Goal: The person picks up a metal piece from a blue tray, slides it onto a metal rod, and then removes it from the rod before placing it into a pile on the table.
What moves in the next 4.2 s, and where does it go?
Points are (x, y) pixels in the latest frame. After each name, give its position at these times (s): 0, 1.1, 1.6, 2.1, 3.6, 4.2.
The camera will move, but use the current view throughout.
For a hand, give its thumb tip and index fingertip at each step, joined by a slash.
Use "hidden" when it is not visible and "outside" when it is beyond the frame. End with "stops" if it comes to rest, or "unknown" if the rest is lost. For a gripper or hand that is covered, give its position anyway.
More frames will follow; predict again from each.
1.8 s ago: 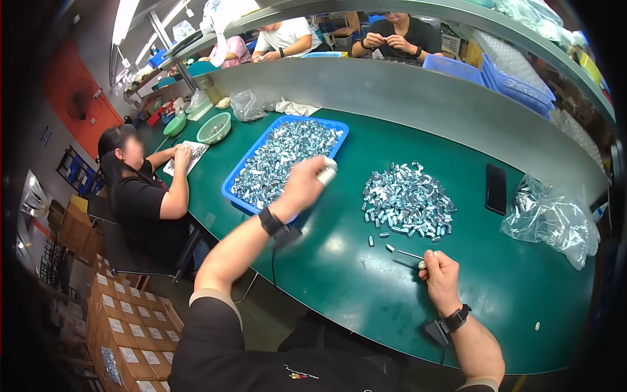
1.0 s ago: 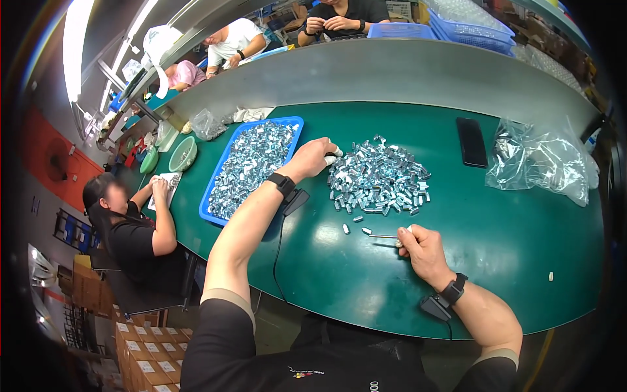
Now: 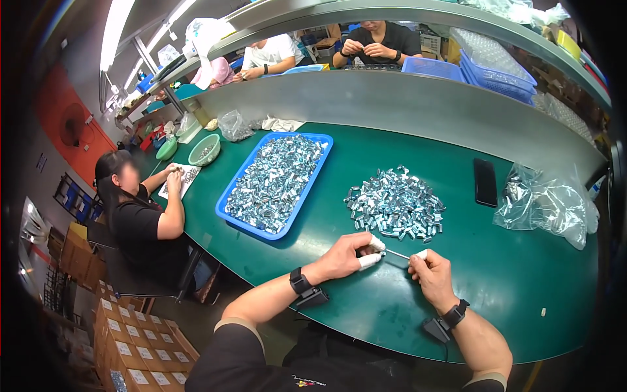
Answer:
thin metal rod: (398, 255) (396, 269) (400, 270) (397, 260) (401, 268) (400, 275)
small silver-blue metal piece: (382, 252) (392, 270) (396, 272) hidden hidden hidden
left hand: (378, 257)/(380, 248) (389, 275)/(391, 266) (391, 275)/(392, 266) (320, 189)/(319, 183) (387, 271)/(385, 263) (392, 276)/(392, 269)
right hand: (413, 257)/(411, 265) (402, 268)/(402, 277) (405, 265)/(405, 276) (412, 259)/(411, 264) (412, 263)/(412, 270) (404, 269)/(407, 282)

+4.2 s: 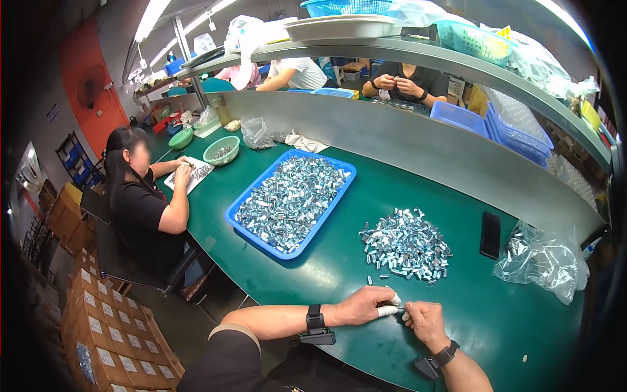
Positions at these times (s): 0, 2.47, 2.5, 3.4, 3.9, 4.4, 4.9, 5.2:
thin metal rod: (402, 309) (401, 292) (400, 293) (398, 301) (399, 300) (397, 296) stops
small silver-blue metal piece: (398, 308) (387, 290) (387, 290) (391, 300) (392, 299) hidden hidden hidden
left hand: (395, 309)/(396, 302) (383, 295)/(391, 288) (383, 295)/(391, 288) (385, 303)/(391, 296) (389, 301)/(392, 295) (327, 196)/(330, 186) (351, 237)/(357, 230) (348, 248)/(351, 240)
right hand: (406, 304)/(406, 316) (417, 293)/(413, 298) (415, 294)/(411, 298) (408, 299)/(404, 309) (408, 298)/(405, 310) (413, 294)/(406, 305) stops

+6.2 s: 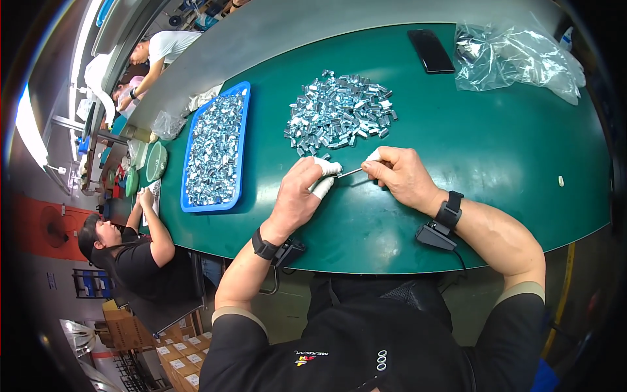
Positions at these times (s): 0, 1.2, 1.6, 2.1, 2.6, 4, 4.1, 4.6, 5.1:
thin metal rod: (351, 172) (359, 176) (358, 171) (365, 158) (361, 165) (355, 158) (356, 163) stops
small silver-blue metal piece: (337, 176) (354, 178) (351, 172) (322, 157) hidden hidden hidden hidden hidden
small silver-blue metal piece: hidden hidden hidden hidden hidden (340, 161) (341, 167) (351, 168) hidden
left hand: (331, 182)/(336, 169) (350, 182)/(352, 168) (350, 179)/(350, 166) (320, 163)/(320, 152) (272, 134)/(271, 121) (341, 165)/(340, 156) (343, 170)/(341, 161) (355, 171)/(353, 162) (252, 134)/(249, 131)
right hand: (365, 165)/(369, 173) (363, 169)/(372, 181) (367, 163)/(373, 175) (378, 149)/(385, 173) (374, 151)/(381, 173) (371, 155)/(370, 165) (370, 158)/(371, 168) (367, 162)/(376, 180) (376, 158)/(375, 168)

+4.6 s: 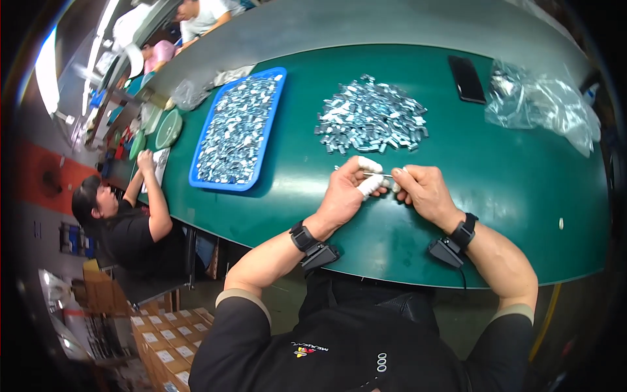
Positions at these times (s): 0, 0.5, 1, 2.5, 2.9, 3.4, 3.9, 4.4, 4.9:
small silver-blue metal piece: hidden hidden hidden (367, 176) (377, 181) (378, 184) hidden hidden hidden
left hand: (379, 179)/(379, 170) (282, 121)/(279, 118) (309, 133)/(308, 121) (367, 180)/(365, 172) (375, 186)/(376, 178) (371, 186)/(371, 178) (251, 115)/(246, 106) (322, 148)/(321, 138) (347, 161)/(347, 153)

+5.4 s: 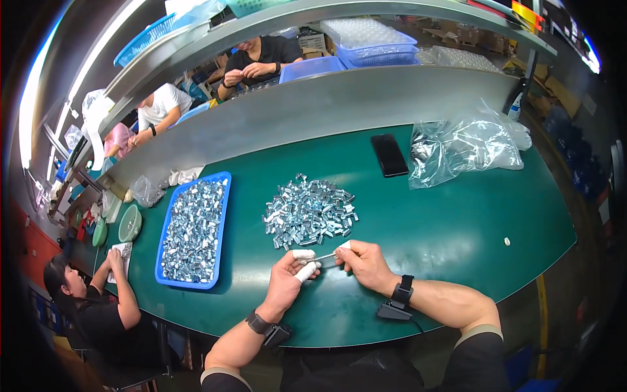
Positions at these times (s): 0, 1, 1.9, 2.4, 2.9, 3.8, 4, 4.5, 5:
small silver-blue metal piece: (288, 258) (288, 258) (288, 258) (301, 264) (317, 262) (322, 263) hidden hidden hidden
small silver-blue metal piece: (311, 260) (323, 262) hidden hidden hidden hidden hidden hidden hidden
left hand: (314, 263)/(312, 254) (328, 265)/(330, 258) (257, 239)/(256, 228) (300, 271)/(299, 262) (318, 268)/(315, 261) (321, 267)/(318, 260) (274, 242)/(269, 237) (250, 214)/(248, 204) (264, 230)/(261, 223)

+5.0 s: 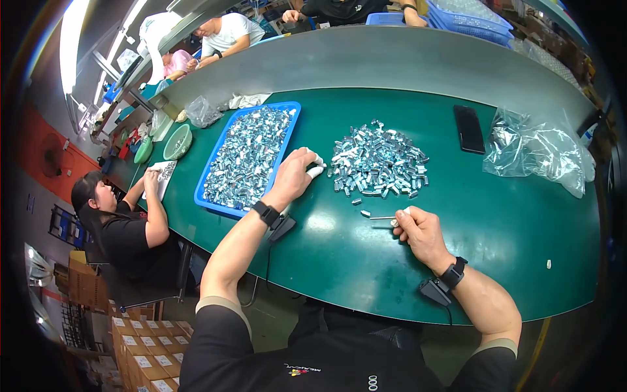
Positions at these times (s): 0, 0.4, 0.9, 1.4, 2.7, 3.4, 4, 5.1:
thin metal rod: (383, 218) (382, 211) (387, 227) (386, 225) (391, 227) (397, 214) (392, 212) (386, 221)
small silver-blue metal piece: (322, 166) (367, 211) (381, 227) (380, 224) (383, 227) hidden hidden hidden
left hand: (321, 172)/(319, 163) (366, 217)/(365, 208) (376, 228)/(374, 220) (377, 230)/(376, 224) (379, 231)/(381, 224) (297, 162)/(296, 158) (331, 166)/(331, 153) (374, 226)/(376, 217)
right hand: (398, 211)/(395, 226) (399, 206)/(395, 217) (394, 221)/(392, 229) (392, 224)/(391, 228) (397, 228)/(397, 233) (414, 208)/(411, 227) (410, 206)/(406, 226) (396, 220)/(398, 225)

